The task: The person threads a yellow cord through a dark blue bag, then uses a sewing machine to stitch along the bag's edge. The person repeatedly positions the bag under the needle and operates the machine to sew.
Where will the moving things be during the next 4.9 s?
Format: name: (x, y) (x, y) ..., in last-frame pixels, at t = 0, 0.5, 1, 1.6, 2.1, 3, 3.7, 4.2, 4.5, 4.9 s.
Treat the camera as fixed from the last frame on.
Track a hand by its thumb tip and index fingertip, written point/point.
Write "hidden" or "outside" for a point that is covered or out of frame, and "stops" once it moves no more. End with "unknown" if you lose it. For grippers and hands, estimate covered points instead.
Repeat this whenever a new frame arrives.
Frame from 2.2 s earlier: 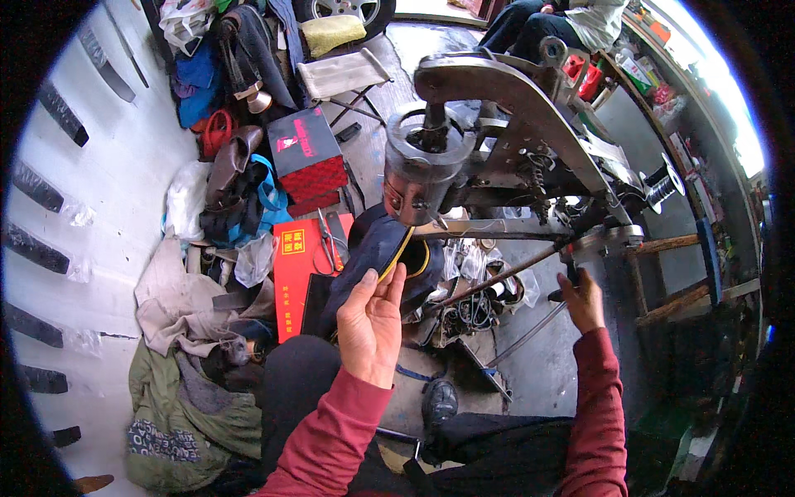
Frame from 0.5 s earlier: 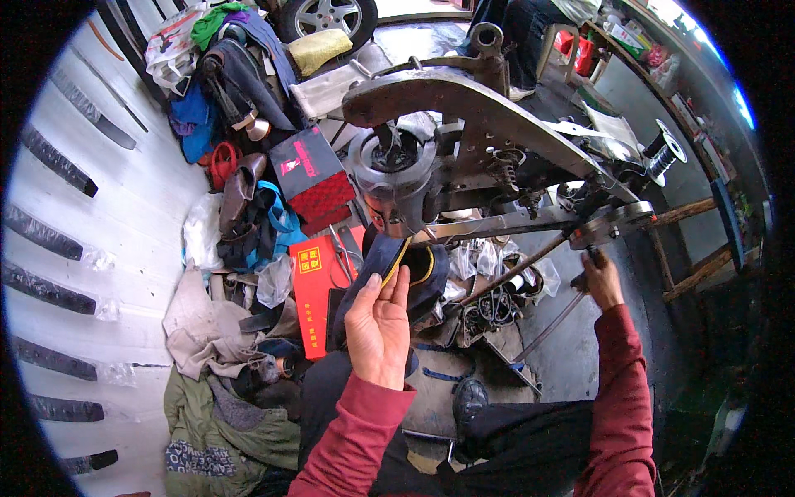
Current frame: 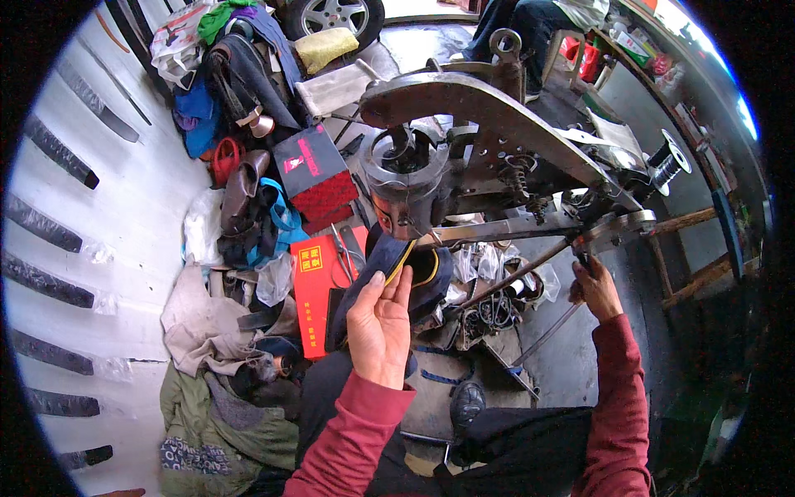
left hand: (376, 276)/(382, 269) (376, 273)/(383, 265) (377, 272)/(384, 261) (377, 268)/(384, 261) (378, 266)/(386, 260) (380, 261)/(390, 254) (382, 256)/(392, 249) stops
right hand: (584, 260)/(583, 259) (583, 257)/(579, 253) (585, 260)/(583, 256) (621, 240)/(616, 240) (628, 238)/(624, 237) (626, 242)/(621, 243) (602, 249)/(602, 246) (600, 251)/(601, 245) (640, 234)/(637, 238) (616, 245)/(613, 244)

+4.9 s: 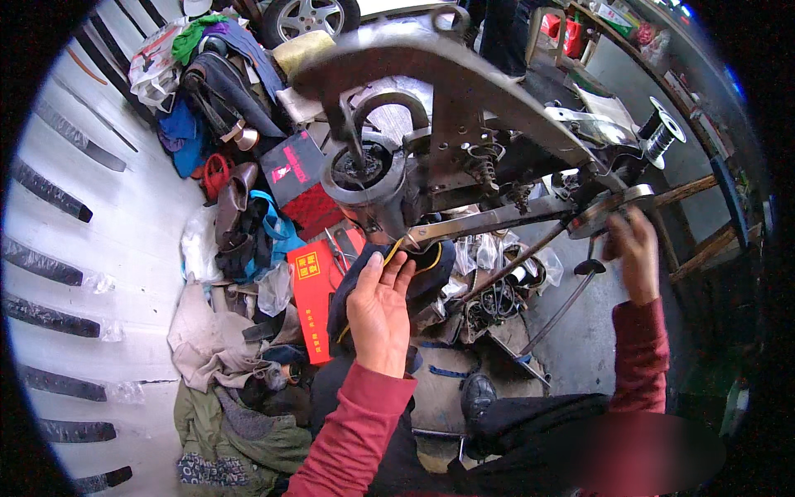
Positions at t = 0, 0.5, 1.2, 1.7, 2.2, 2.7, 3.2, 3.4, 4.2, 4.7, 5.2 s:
right hand: (615, 225)/(611, 223) (624, 218)/(619, 213) (608, 228)/(607, 226) (617, 230)/(617, 223) (569, 246)/(568, 239) (611, 232)/(610, 222) (597, 234)/(598, 229) (602, 230)/(597, 224) (590, 240)/(591, 234) (590, 241)/(590, 232) (586, 246)/(586, 238)

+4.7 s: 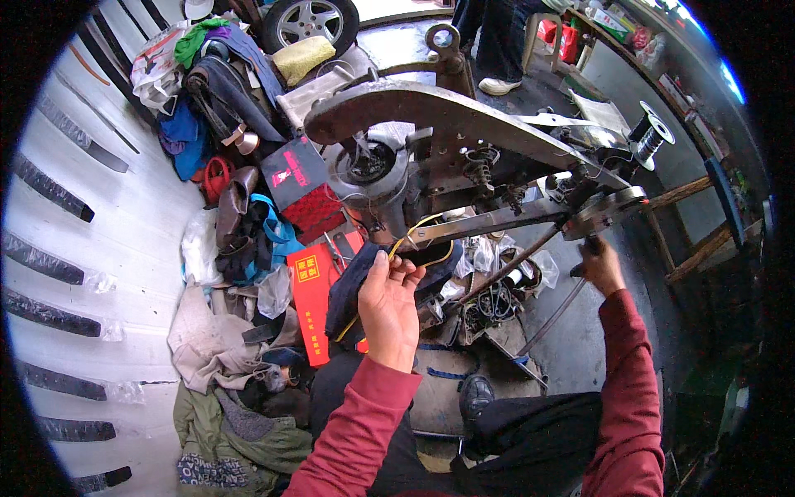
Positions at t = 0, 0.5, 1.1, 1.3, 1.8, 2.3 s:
right hand: (585, 243)/(584, 235) (581, 248)/(581, 240) (571, 248)/(571, 243) (627, 216)/(623, 209) (614, 219)/(610, 215) (568, 247)/(571, 237)

